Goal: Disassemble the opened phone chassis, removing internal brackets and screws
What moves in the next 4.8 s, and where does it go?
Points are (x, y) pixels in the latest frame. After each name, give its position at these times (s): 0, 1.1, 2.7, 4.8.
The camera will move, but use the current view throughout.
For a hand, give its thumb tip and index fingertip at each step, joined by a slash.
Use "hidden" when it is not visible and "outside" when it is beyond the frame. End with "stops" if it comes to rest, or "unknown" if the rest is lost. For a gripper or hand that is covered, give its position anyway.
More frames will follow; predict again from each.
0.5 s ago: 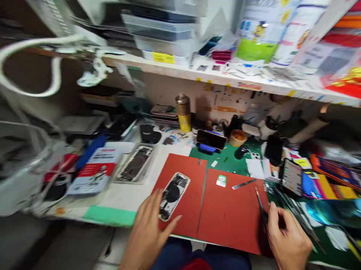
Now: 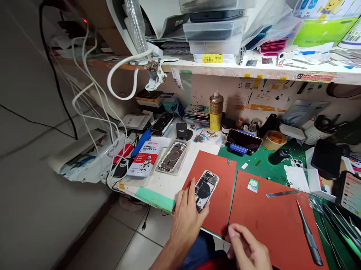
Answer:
opened white phone chassis: (205, 191) (217, 218) hidden (215, 217)
left hand: (203, 201)/(195, 179) (210, 202)/(217, 202) unknown

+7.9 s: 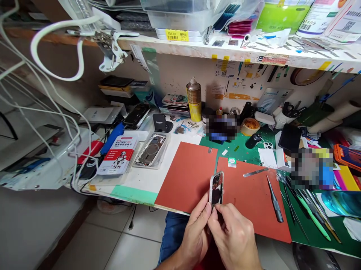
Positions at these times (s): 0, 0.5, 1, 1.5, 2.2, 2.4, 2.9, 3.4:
opened white phone chassis: (216, 197) (216, 203) (219, 205) (219, 205) (220, 204) (220, 204) (220, 202) (219, 230)
left hand: (209, 203)/(213, 192) (208, 201)/(215, 192) (208, 197)/(222, 193) (207, 196)/(225, 191) (208, 193)/(227, 193) (208, 194)/(227, 192) (216, 195)/(218, 181) (204, 186)/(225, 206)
right hand: (216, 210)/(212, 215) (216, 206)/(214, 214) (228, 211)/(226, 216) (236, 224)/(237, 224) (235, 219)/(230, 224) (233, 221)/(227, 222) (230, 210)/(223, 216) (240, 201)/(230, 210)

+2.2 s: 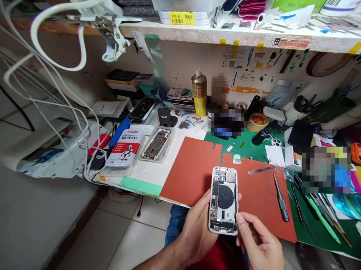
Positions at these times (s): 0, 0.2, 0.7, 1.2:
opened white phone chassis: (223, 200) (223, 200) (223, 198) (222, 226)
left hand: (212, 189)/(231, 189) (212, 189)/(231, 189) (220, 191)/(222, 177) (207, 181)/(229, 202)
right hand: (239, 216)/(234, 219) (236, 217)/(230, 218) (234, 206)/(226, 212) (245, 199)/(234, 206)

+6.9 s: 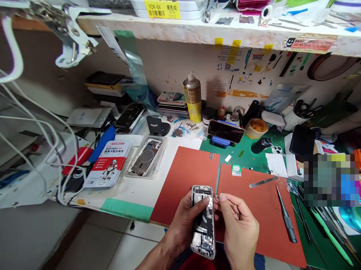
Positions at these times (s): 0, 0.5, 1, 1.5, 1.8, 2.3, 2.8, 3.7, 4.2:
small metal SIM ejector pin: (217, 197) (217, 197) (244, 191) (244, 191) (244, 191) (244, 191) (243, 190) (241, 187) (243, 189)
right hand: (222, 197)/(221, 197) (222, 198)/(221, 196) (233, 198)/(232, 194) (225, 201)/(223, 195) (222, 202)/(221, 197) (225, 199)/(224, 193) (237, 188)/(233, 189) (247, 191)/(265, 174) (250, 193)/(272, 176)

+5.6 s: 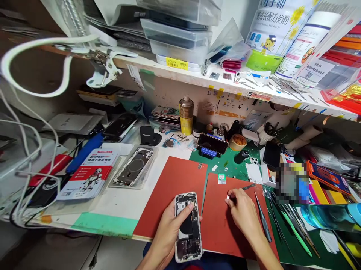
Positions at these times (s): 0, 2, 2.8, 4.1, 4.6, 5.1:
opened white phone chassis: (188, 227) (203, 224) (213, 244) (214, 242) (213, 244) (213, 245)
left hand: (195, 201)/(189, 200) (186, 195)/(195, 187) (216, 228)/(220, 225) (208, 227)/(218, 214) (208, 228)/(215, 213) (208, 232)/(214, 216)
right hand: (230, 198)/(226, 197) (240, 238)/(220, 234) (239, 208)/(227, 210) (226, 226)/(220, 219) (223, 223)/(216, 218) (223, 227)/(215, 214)

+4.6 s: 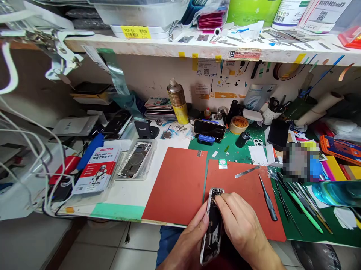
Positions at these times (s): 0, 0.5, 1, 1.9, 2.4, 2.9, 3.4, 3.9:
right hand: (221, 207)/(214, 203) (221, 210)/(213, 199) (224, 207)/(216, 202) (223, 210)/(216, 202) (221, 208)/(219, 202) (223, 208)/(219, 200) (227, 212)/(218, 202) (226, 208)/(220, 204)

